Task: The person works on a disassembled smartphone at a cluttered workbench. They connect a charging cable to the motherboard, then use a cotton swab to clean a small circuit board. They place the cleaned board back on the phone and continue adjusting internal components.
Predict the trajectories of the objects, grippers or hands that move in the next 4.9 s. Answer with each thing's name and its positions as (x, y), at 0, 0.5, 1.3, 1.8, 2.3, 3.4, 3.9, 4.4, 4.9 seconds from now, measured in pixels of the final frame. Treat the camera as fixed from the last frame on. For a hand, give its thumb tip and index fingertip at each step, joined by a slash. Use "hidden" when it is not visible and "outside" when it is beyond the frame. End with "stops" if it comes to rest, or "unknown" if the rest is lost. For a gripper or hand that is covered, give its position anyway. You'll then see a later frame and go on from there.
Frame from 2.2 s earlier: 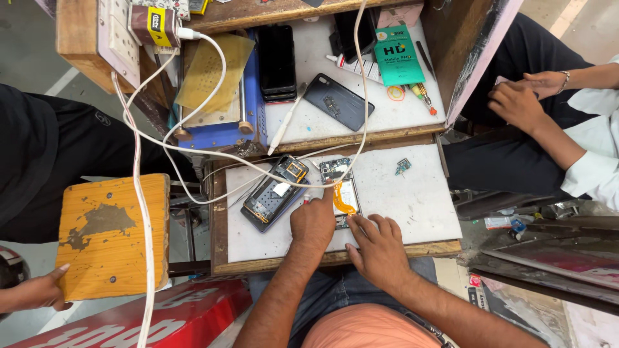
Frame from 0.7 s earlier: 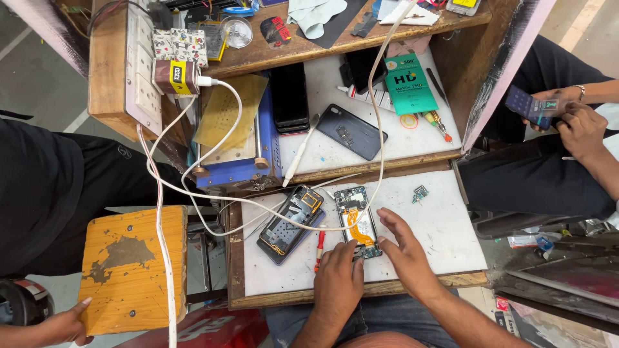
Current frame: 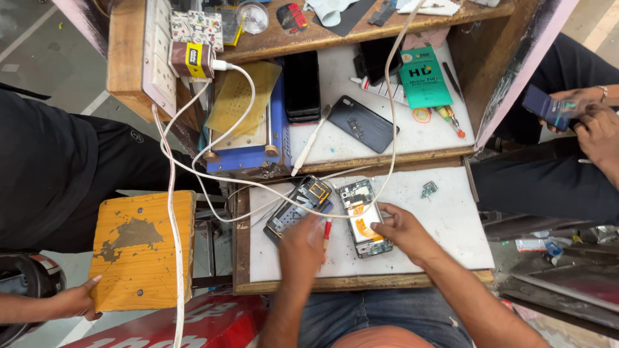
opened smartphone with orange flex cable: (365, 218) (406, 229) (399, 222) (392, 219) (380, 219) (388, 212) stops
white charging cable: (205, 193) (205, 194) (201, 195) (201, 193) (202, 192) (212, 200) (215, 200) stops
left hand: (321, 228)/(318, 211) (342, 178)/(342, 179) (304, 177)/(303, 171) (301, 170)/(300, 170) (289, 172)/(284, 169) (300, 316)/(313, 284) (355, 255)/(352, 248) stops
right hand: (377, 229)/(372, 209) (407, 240)/(404, 219) (401, 233)/(400, 220) (393, 231)/(392, 216) (385, 231)/(380, 213) (388, 228)/(389, 204) (380, 235)/(391, 204) (378, 235)/(388, 207) (379, 236)/(387, 210)

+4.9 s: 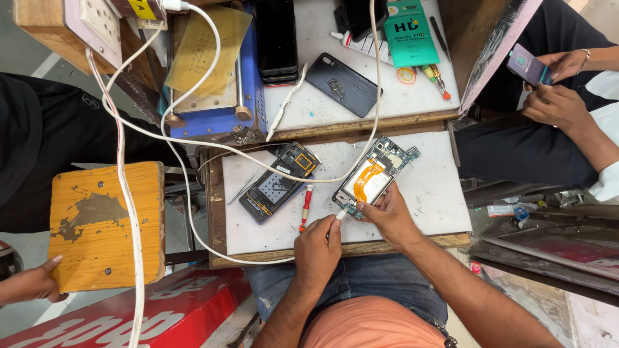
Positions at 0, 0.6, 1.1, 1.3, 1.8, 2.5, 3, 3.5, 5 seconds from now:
opened smartphone with orange flex cable: (370, 178) (373, 179) (375, 176) (366, 180) (296, 190) stops
white charging cable: (185, 174) (184, 173) (186, 170) (185, 167) (187, 164) stops
red precision screwdriver: (306, 207) (312, 201) (335, 181) (335, 181) (335, 181) (335, 181) (335, 181) (335, 181) (445, 63)
left hand: (338, 222)/(336, 218) (315, 215)/(304, 211) (360, 225)/(347, 197) (353, 219)/(344, 196) (285, 219)/(291, 208) (331, 238)/(329, 224) (351, 240)/(351, 232) (349, 234)/(345, 230) (355, 252)/(355, 247)
right hand: (360, 204)/(368, 178) (362, 204)/(369, 178) (364, 204)/(366, 181) (361, 213)/(358, 186) (373, 215)/(363, 211) (411, 202)/(389, 218) (386, 240)/(369, 248) (365, 240)/(360, 237) (425, 109)/(435, 94)

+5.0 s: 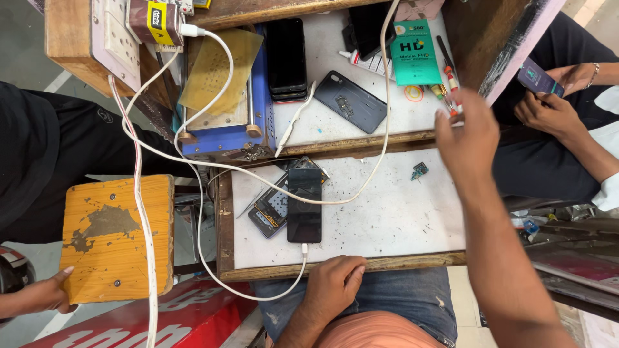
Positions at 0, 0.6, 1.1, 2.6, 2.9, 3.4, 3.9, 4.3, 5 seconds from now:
opened smartphone with orange flex cable: (305, 205) (305, 205) (300, 197) (297, 200) (297, 200) (298, 200) (301, 202) (319, 204) (332, 230)
left hand: (362, 267)/(362, 262) (336, 238)/(328, 224) (319, 221)/(300, 197) (358, 247)/(357, 243) (314, 223)/(303, 212) (317, 226)/(279, 199) (297, 218)/(285, 209) (310, 232)/(308, 219) (320, 240)/(322, 223)
right hand: (432, 126)/(441, 111) (381, 235)/(374, 218) (375, 238)/(369, 228) (402, 281)/(394, 266) (398, 278)/(391, 264) (400, 276)/(393, 264) (389, 287)/(382, 277) (342, 228)/(326, 235) (348, 176)/(332, 185)

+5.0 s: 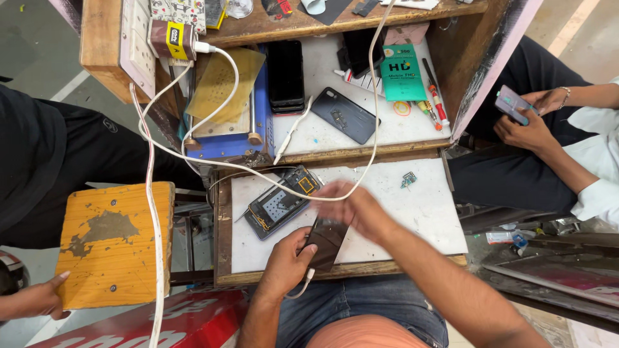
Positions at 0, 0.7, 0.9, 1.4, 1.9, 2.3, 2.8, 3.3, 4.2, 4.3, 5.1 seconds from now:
opened smartphone with orange flex cable: (327, 237) (328, 234) (318, 220) (325, 210) (340, 220) (340, 225) (340, 225) (337, 227) (342, 224) stops
white charging cable: (201, 177) (201, 177) (201, 177) (201, 177) (201, 177) (201, 177) (201, 177) (201, 177) (208, 182) (208, 181) (216, 187)
left hand: (315, 247)/(317, 230) (310, 248)/(310, 231) (299, 236)/(297, 220) (306, 230)/(306, 213) (334, 253)/(336, 234) (266, 277)/(253, 268) (209, 285)/(214, 269) (240, 267)/(220, 255) (317, 256)/(315, 248) (319, 255)/(316, 247) (316, 250)/(313, 246)
right hand: (342, 184)/(327, 193) (395, 179)/(376, 181) (424, 184)/(396, 182) (387, 304)/(376, 289) (394, 291)/(386, 281) (394, 290)/(386, 280) (361, 290)/(349, 285) (343, 253)/(336, 229) (346, 266)/(337, 246) (342, 273)/(333, 251) (334, 275)/(325, 252)

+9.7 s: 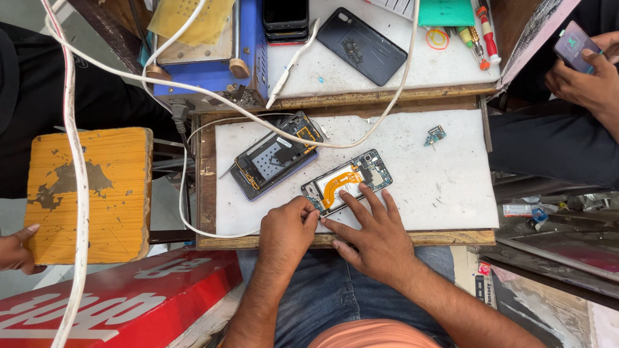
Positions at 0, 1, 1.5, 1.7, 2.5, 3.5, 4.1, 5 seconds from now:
black phone mid-frame with orange coil: (277, 153) (279, 149) (282, 149) (283, 149) (273, 136) (276, 141) (279, 144) (275, 137)
left hand: (317, 213)/(310, 214) (273, 184)/(259, 157) (276, 181)/(260, 147) (270, 176)/(258, 140) (253, 159)/(248, 145) (281, 182)/(260, 154) (285, 184)/(264, 157) (276, 178)/(255, 152)
right hand: (334, 247)/(326, 222) (345, 237)/(338, 218) (347, 236)/(340, 221) (348, 236)/(341, 221) (336, 204)/(329, 190) (306, 162)/(297, 158) (304, 162)/(300, 154) (302, 161)/(300, 153)

